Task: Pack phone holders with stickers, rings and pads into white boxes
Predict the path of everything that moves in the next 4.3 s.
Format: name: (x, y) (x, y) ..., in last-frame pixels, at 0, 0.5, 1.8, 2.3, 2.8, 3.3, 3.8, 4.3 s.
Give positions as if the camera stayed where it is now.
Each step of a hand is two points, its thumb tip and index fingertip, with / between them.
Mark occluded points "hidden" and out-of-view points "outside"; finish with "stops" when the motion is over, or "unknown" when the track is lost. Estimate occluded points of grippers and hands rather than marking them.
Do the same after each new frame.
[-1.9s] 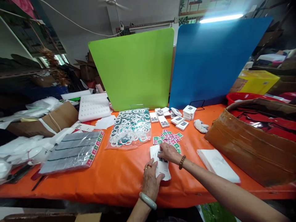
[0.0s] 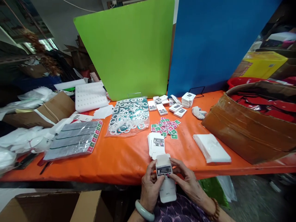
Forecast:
white printed paper box: (166, 179) (171, 193) (167, 186) (160, 97) (163, 100) stops
white printed paper box: (158, 146) (158, 146) (158, 146) (158, 146) (158, 149) (162, 157) (158, 160) (161, 175)
left hand: (163, 175)/(157, 161) (167, 177)/(166, 181) (166, 178)/(163, 179) (154, 155)/(153, 147) (153, 155)/(151, 144) (158, 154)/(156, 144) (158, 157)/(159, 153) (159, 169)/(152, 157)
right hand: (170, 175)/(169, 161) (172, 176)/(176, 181) (167, 181)/(167, 182) (159, 127)/(160, 124) (158, 140)/(159, 139) (161, 146)/(166, 145) (162, 150)/(165, 144) (169, 175)/(168, 159)

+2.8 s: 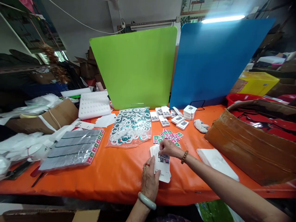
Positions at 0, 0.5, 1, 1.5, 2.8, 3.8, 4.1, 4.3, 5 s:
white printed paper box: (163, 163) (169, 173) (165, 176) (167, 193) (173, 213) (162, 112) (153, 116) stops
white printed paper box: hidden hidden hidden (164, 162) (164, 162) (164, 162) (164, 162) (163, 164) (173, 184)
left hand: (156, 170)/(155, 156) (163, 169)/(160, 158) (163, 173)/(164, 168) (164, 186)/(156, 172) (169, 194)/(167, 194) (157, 168)/(156, 161) (159, 175)/(158, 163) (159, 175)/(157, 161) (168, 175)/(162, 161)
right hand: (162, 153)/(163, 152) (167, 160)/(172, 159) (168, 165)/(170, 158) (175, 194)/(173, 175) (174, 195)/(175, 200) (165, 130)/(167, 126) (160, 156)/(159, 152) (160, 156)/(161, 153) (169, 168)/(173, 164)

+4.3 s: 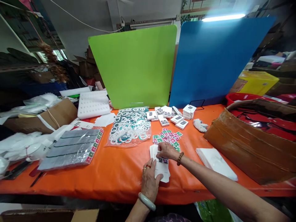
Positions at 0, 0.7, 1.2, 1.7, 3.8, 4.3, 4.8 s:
white printed paper box: (162, 163) (171, 182) (164, 179) (169, 193) hidden (167, 133) (170, 114)
left hand: (158, 175)/(156, 160) (167, 174)/(161, 160) (162, 171)/(164, 169) (166, 187)/(157, 172) unknown
right hand: (159, 156)/(160, 152) (168, 167)/(172, 164) (168, 170)/(169, 159) (176, 194)/(175, 174) unknown

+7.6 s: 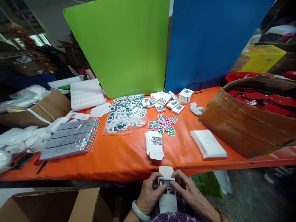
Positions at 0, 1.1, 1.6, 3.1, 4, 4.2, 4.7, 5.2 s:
white printed paper box: (167, 191) (166, 187) (166, 186) (156, 103) stops
white printed paper box: (156, 146) (156, 146) (156, 146) (156, 156) (156, 165) (157, 167) (167, 188) (169, 189)
left hand: (166, 186)/(165, 180) (164, 173)/(162, 177) (160, 169)/(159, 169) (152, 151)/(150, 143) (150, 154)/(150, 162) (151, 156)/(151, 158) (165, 181)/(161, 171) (166, 172)/(164, 167)
right hand: (171, 182)/(173, 184) (165, 173)/(169, 176) (165, 170)/(168, 171) (156, 149)/(159, 142) (159, 165)/(155, 160) (161, 167)/(158, 156) (169, 181)/(166, 170) (171, 172)/(171, 167)

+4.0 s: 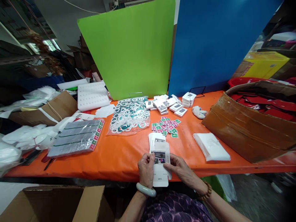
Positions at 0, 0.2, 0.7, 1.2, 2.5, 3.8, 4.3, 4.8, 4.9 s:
white printed paper box: (160, 164) (161, 166) (171, 188) (173, 189) (173, 171) (154, 107) stops
white printed paper box: (159, 140) (159, 140) (159, 140) (159, 140) (159, 140) (161, 151) (165, 163) (158, 160) (160, 163)
left hand: (154, 153)/(154, 162) (155, 156)/(155, 158) (169, 181)/(165, 171) (169, 172)/(168, 167) (161, 161)/(160, 159) (155, 150)/(157, 142) (165, 159)/(162, 148) (156, 154)/(155, 155) (157, 156)/(155, 156)
right hand: (163, 164)/(159, 159) (165, 167)/(162, 156) (173, 181)/(170, 170) (174, 172)/(174, 167) (170, 154)/(171, 154) (164, 143)/(168, 141) (164, 153)/(168, 149) (163, 161)/(167, 163) (165, 164)/(169, 167)

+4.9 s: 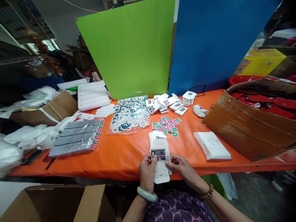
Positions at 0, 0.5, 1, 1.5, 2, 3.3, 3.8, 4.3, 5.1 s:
white printed paper box: (160, 162) (170, 189) (170, 190) (170, 190) (170, 191) (169, 97) stops
white printed paper box: hidden (159, 145) (159, 145) (159, 145) (159, 145) (160, 146) (166, 158) (160, 156) (172, 187)
left hand: (157, 155)/(156, 155) (169, 180)/(167, 176) (168, 171)/(167, 171) (168, 170)/(166, 172) (168, 177)/(165, 179) (155, 150)/(154, 140) (162, 155)/(160, 145) (157, 153)/(158, 154) (168, 177)/(168, 170)
right hand: (165, 163)/(169, 166) (173, 181)/(173, 177) (171, 172)/(171, 172) (170, 170)/(171, 175) (169, 180)/(170, 180) (161, 139)/(163, 137) (165, 151)/(169, 150) (164, 152)/(166, 144) (175, 180)/(174, 175)

